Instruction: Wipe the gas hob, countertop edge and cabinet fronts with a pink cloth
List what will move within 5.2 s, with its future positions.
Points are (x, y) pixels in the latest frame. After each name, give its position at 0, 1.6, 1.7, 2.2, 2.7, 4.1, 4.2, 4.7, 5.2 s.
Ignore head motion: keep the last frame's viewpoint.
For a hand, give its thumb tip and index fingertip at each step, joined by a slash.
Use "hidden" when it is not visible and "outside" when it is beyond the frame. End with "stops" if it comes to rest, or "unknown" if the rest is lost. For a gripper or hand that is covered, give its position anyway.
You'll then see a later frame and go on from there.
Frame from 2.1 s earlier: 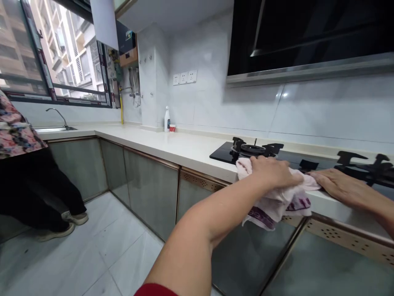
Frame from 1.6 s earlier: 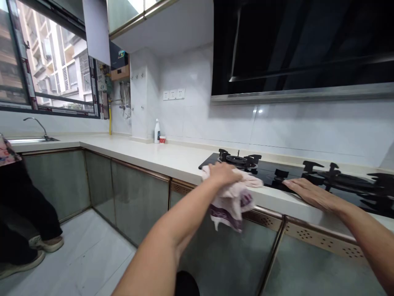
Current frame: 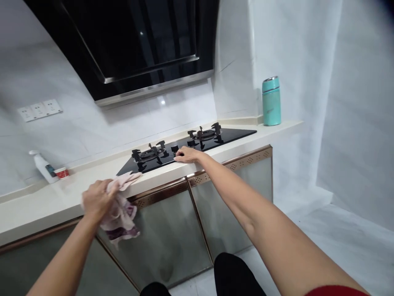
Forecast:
pink cloth with purple trim: (118, 210) (90, 222) (95, 219) (179, 188) (175, 182) (222, 167) (229, 165) (176, 189) (187, 181)
left hand: (116, 183)/(114, 183) (96, 189)/(90, 193) (104, 186)/(98, 190) (186, 159)/(180, 157) (143, 166)/(142, 167) (148, 173)/(147, 170) (148, 174)/(147, 170) (146, 172)/(146, 170) (145, 172)/(146, 171)
right hand: (173, 160)/(176, 158) (171, 155)/(177, 159) (171, 153)/(177, 159) (173, 146)/(177, 159) (172, 153)/(178, 159) (219, 165)/(211, 147) (227, 163)/(218, 146) (167, 188)/(161, 169) (183, 180)/(177, 162)

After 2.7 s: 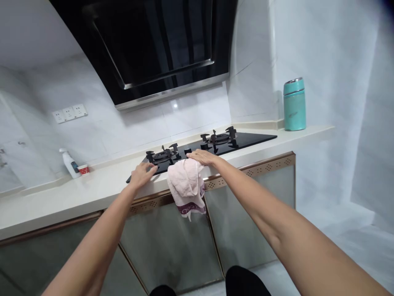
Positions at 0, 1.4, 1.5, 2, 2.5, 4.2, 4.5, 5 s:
pink cloth with purple trim: (187, 184) (236, 172) (244, 171) (187, 191) (199, 184) (222, 176) stops
left hand: (157, 167)/(156, 167) (161, 174)/(159, 171) (161, 174)/(159, 171) (159, 173)/(159, 171) (158, 173)/(158, 172) (159, 172)/(158, 169) (160, 171)/(158, 168) (158, 175)/(158, 172)
right hand: (185, 155)/(190, 162) (234, 170)/(225, 151) (242, 169)/(232, 150) (179, 190)/(174, 171) (195, 183)/(190, 165) (216, 165)/(212, 154) (214, 162)/(213, 154) (212, 163)/(213, 158)

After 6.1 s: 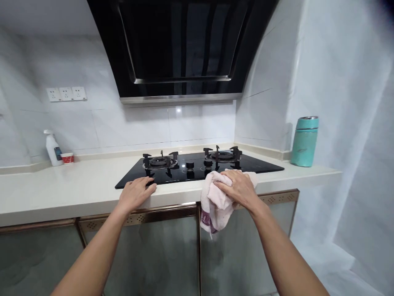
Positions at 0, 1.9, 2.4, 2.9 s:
pink cloth with purple trim: (217, 201) (175, 199) (144, 203) (119, 209)
left hand: (154, 185)/(154, 180) (197, 180)/(189, 182) (148, 193)/(146, 180) (124, 209)/(123, 193)
right hand: (216, 182)/(218, 178) (197, 179)/(193, 177) (193, 179)/(192, 173) (190, 180)/(190, 177)

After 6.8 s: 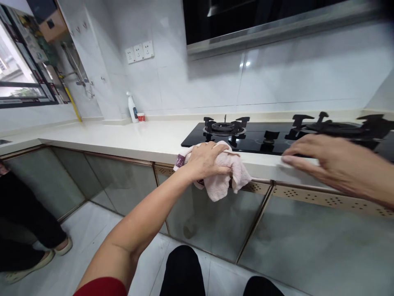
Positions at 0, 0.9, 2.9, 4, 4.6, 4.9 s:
pink cloth with purple trim: (217, 173) (224, 173) (157, 151) (261, 179) (159, 166) (156, 168)
left hand: (230, 170)/(228, 150) (230, 173)/(231, 150) (161, 137)/(157, 137) (265, 185)/(269, 161) (156, 165)/(155, 147) (158, 161)/(155, 144)

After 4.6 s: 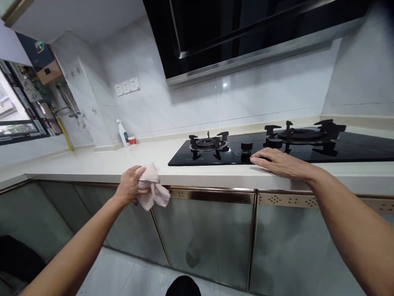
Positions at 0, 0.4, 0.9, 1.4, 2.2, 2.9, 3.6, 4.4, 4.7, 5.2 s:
pink cloth with purple trim: (150, 188) (147, 191) (241, 192) (253, 201) (261, 191) outside (228, 181) (301, 182) (337, 182) (212, 187)
left hand: (147, 187)/(145, 169) (148, 183)/(145, 167) (249, 191)/(241, 167) (258, 190)/(263, 176) (204, 158)/(199, 152) (207, 160)/(201, 154) (200, 159)/(200, 155) (205, 159)/(201, 154) (205, 158)/(201, 155) (199, 163)/(200, 155)
right hand: (251, 161)/(250, 163) (250, 158)/(247, 163) (255, 151)/(250, 158) (236, 168)/(230, 155) (234, 182)/(234, 166) outside (204, 157)/(209, 157) unknown

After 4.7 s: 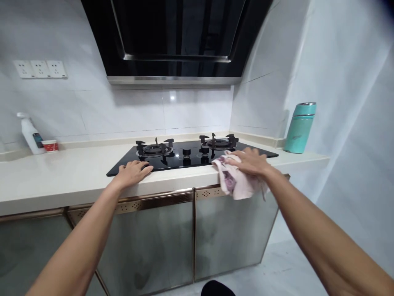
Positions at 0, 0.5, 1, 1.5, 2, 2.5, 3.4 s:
pink cloth with purple trim: (237, 177) (158, 196) (222, 181) (272, 169) (197, 187) (165, 176) (161, 180)
left hand: (151, 167)/(149, 164) (146, 173)/(147, 165) (145, 164)/(146, 162) (146, 164)/(147, 163) (147, 167)/(149, 165) (146, 167)/(147, 169) (144, 165)/(144, 166)
right hand: (225, 158)/(230, 155) (149, 193)/(146, 172) (221, 169)/(223, 156) (278, 158)/(281, 150) (186, 174)/(189, 165) (154, 159)/(158, 157) (146, 163)/(150, 159)

